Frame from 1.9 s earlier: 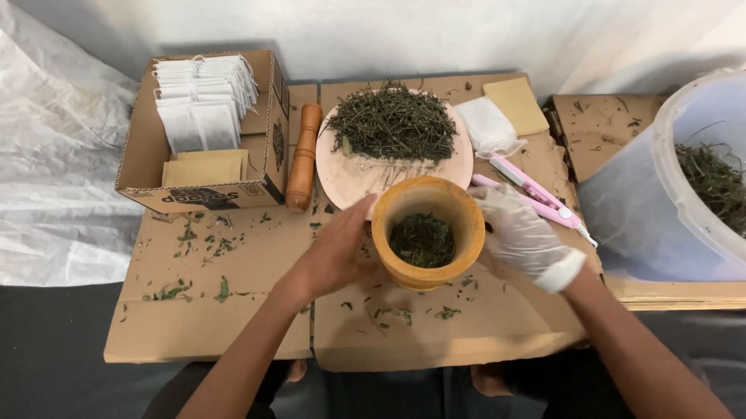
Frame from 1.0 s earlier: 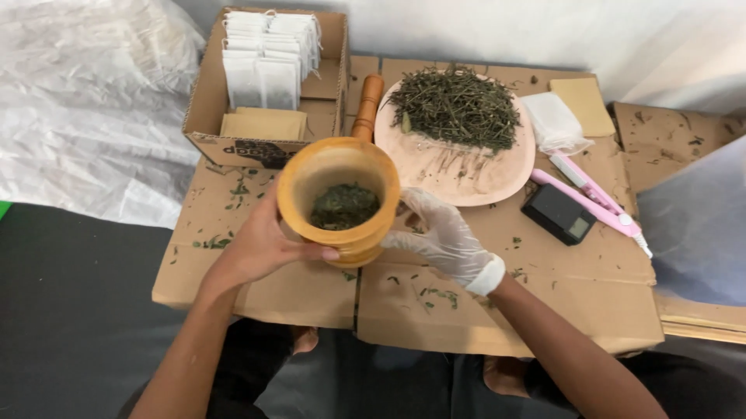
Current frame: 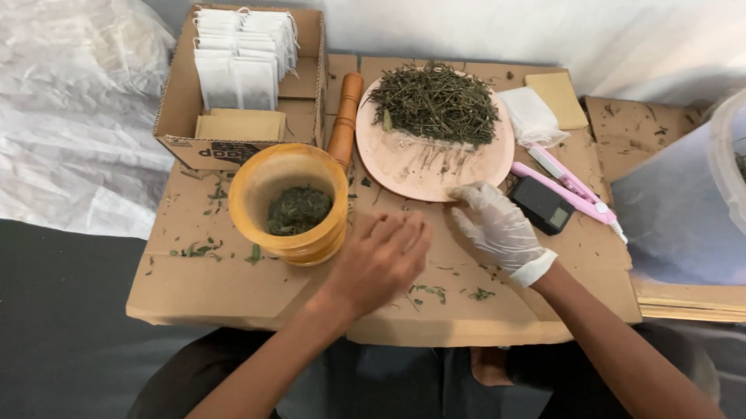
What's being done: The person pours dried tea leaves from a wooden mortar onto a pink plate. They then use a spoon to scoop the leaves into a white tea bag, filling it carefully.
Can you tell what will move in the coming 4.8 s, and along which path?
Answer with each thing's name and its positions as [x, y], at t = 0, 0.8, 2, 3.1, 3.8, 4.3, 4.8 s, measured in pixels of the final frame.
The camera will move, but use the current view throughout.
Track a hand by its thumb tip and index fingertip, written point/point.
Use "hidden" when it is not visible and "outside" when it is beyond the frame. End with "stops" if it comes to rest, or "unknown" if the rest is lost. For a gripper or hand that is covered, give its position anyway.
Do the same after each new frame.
pink plate with tea stems: [435, 136] [436, 138] [432, 180] stops
pink heat sealer iron: [565, 189] [565, 189] [578, 186] [562, 161] [578, 177] stops
small black digital scale: [542, 204] [542, 204] [526, 205] [540, 211] [539, 196] [557, 208] [557, 208]
left hand: [424, 249]/[430, 230] [383, 202]/[400, 169] [414, 233]/[411, 214] [418, 218]/[421, 198] [417, 219]/[420, 200] [430, 262]/[443, 237] [436, 261]/[446, 249]
right hand: [449, 212]/[449, 193] [479, 212]/[477, 184] [507, 217]/[516, 173] [537, 155]/[563, 129] [514, 204]/[539, 164] [488, 215]/[491, 173] [492, 215]/[492, 180]

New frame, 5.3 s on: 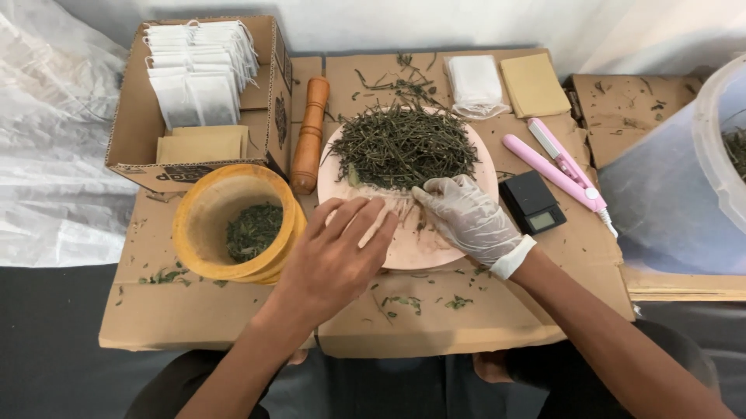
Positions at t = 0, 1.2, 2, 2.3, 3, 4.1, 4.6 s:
wooden mortar: [239, 225] [308, 191] [367, 174] [364, 180] [368, 179] [365, 200] [373, 193]
clear plastic spoon: hidden hidden hidden hidden [421, 164] [404, 191] [411, 190]
crushed tea leaves: [254, 233] [298, 207] [363, 177] [364, 182] [377, 184] [385, 208] [400, 205]
left hand: [382, 237]/[396, 222] [344, 265]/[215, 191] [405, 224]/[345, 143] [401, 228]/[348, 149] [409, 237]/[373, 154] [399, 240]/[378, 183] [406, 231]/[396, 186]
right hand: [430, 217]/[414, 191] [351, 171]/[340, 148] [421, 209]/[416, 197] [445, 214]/[432, 188] [447, 186]/[443, 169] [433, 209]/[422, 185] [430, 220]/[418, 198]

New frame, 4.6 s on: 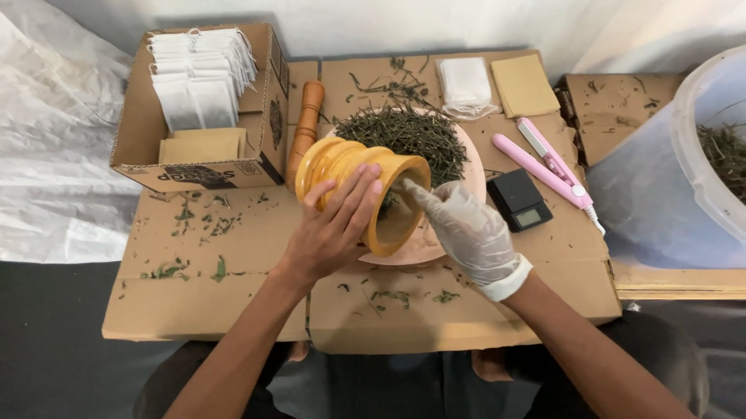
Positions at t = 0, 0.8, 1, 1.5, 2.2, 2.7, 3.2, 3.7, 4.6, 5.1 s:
wooden mortar: [365, 192] [362, 184] [364, 185] [368, 187] [369, 186] [369, 185] [370, 180] [367, 179] [362, 177] [360, 176]
clear plastic spoon: [402, 189] [393, 209] [404, 190] [400, 210] [408, 197] [409, 198] [408, 200] [418, 196] [419, 201] [414, 206]
crushed tea leaves: [390, 203] [389, 196] [391, 198] [395, 198] [400, 204] [400, 207] [405, 216] stops
left hand: [395, 227]/[382, 183] [384, 207]/[377, 174] [382, 207]/[377, 175] [387, 211]/[377, 180] [378, 208]/[388, 181] [387, 214]/[391, 183] [375, 213]/[398, 183] [366, 212]/[396, 183] [366, 208]/[389, 179] [364, 203]/[386, 176]
right hand: [421, 217]/[410, 196] [430, 224]/[418, 203] [437, 223]/[424, 202] [438, 225]/[424, 205] [434, 224]/[418, 204] [433, 224]/[416, 204] [438, 224]/[421, 205] [450, 223]/[432, 204] [447, 225]/[426, 207] [448, 226]/[427, 207]

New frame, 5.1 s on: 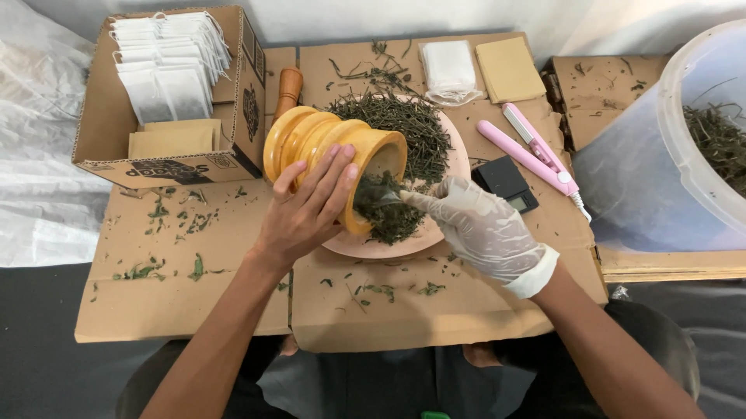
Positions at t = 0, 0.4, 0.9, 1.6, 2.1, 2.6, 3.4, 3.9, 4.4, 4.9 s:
clear plastic spoon: [396, 197] [402, 193] [395, 191] [387, 201] [398, 194] [389, 201] [391, 194] [407, 186] [414, 180] [395, 187]
left hand: [341, 195]/[363, 166] [360, 198]/[356, 164] [365, 203]/[356, 166] [363, 200]/[351, 163] [358, 193]/[338, 158] [363, 198]/[352, 169] [369, 201]/[350, 165] [359, 192]/[335, 156] [362, 197]/[340, 160] [364, 198]/[345, 163]
right hand: [431, 216]/[410, 198] [437, 209]/[414, 190] [428, 209]/[405, 190] [420, 208]/[396, 189] [438, 203]/[413, 183] [427, 207]/[400, 186] [424, 207]/[397, 188] [449, 202]/[420, 183] [459, 199]/[431, 179] [429, 206]/[414, 200]

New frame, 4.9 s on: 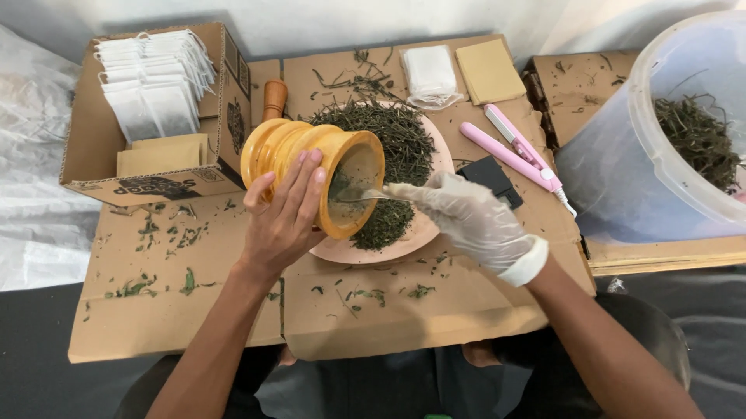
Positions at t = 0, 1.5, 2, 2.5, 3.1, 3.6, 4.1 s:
wooden mortar: [314, 176] [319, 181] [307, 174] [304, 173] [314, 176] [328, 187] [335, 190]
clear plastic spoon: [380, 193] [380, 199] [394, 197] [393, 202] [384, 203] [371, 207] [373, 212]
left hand: [349, 205]/[327, 172] [351, 209]/[327, 176] [348, 206]/[322, 169] [347, 208]/[319, 166] [350, 209]/[315, 172] [354, 217]/[328, 186] [354, 217]/[341, 190]
right hand: [415, 210]/[399, 205] [408, 220]/[400, 215] [437, 216]/[431, 213] [436, 210]/[423, 203] [437, 206]/[417, 193] [409, 207]/[390, 194] [409, 210]/[393, 198]

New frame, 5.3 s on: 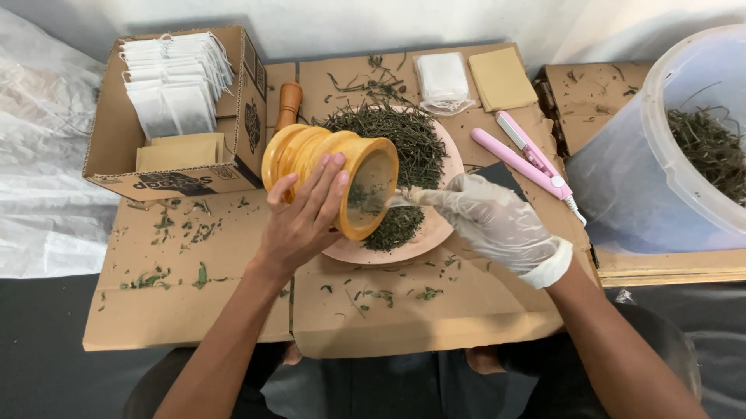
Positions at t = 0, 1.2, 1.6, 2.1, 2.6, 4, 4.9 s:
wooden mortar: [332, 179] [298, 170] [227, 202] [207, 207] stops
clear plastic spoon: [404, 199] [410, 178] [408, 193] [406, 192] [380, 182] [409, 195] [401, 212]
left hand: [367, 216]/[349, 173] [337, 215]/[220, 153] [268, 232]/[149, 189] [246, 226]/[101, 222] [371, 238]/[356, 211] [347, 218]/[342, 207] [348, 205]/[348, 193]
right hand: [436, 204]/[433, 201] [445, 189]/[435, 179] [433, 198]/[426, 187] [442, 201]/[428, 190] [431, 235]/[418, 195] [432, 186]/[427, 181] [422, 205]/[413, 204]

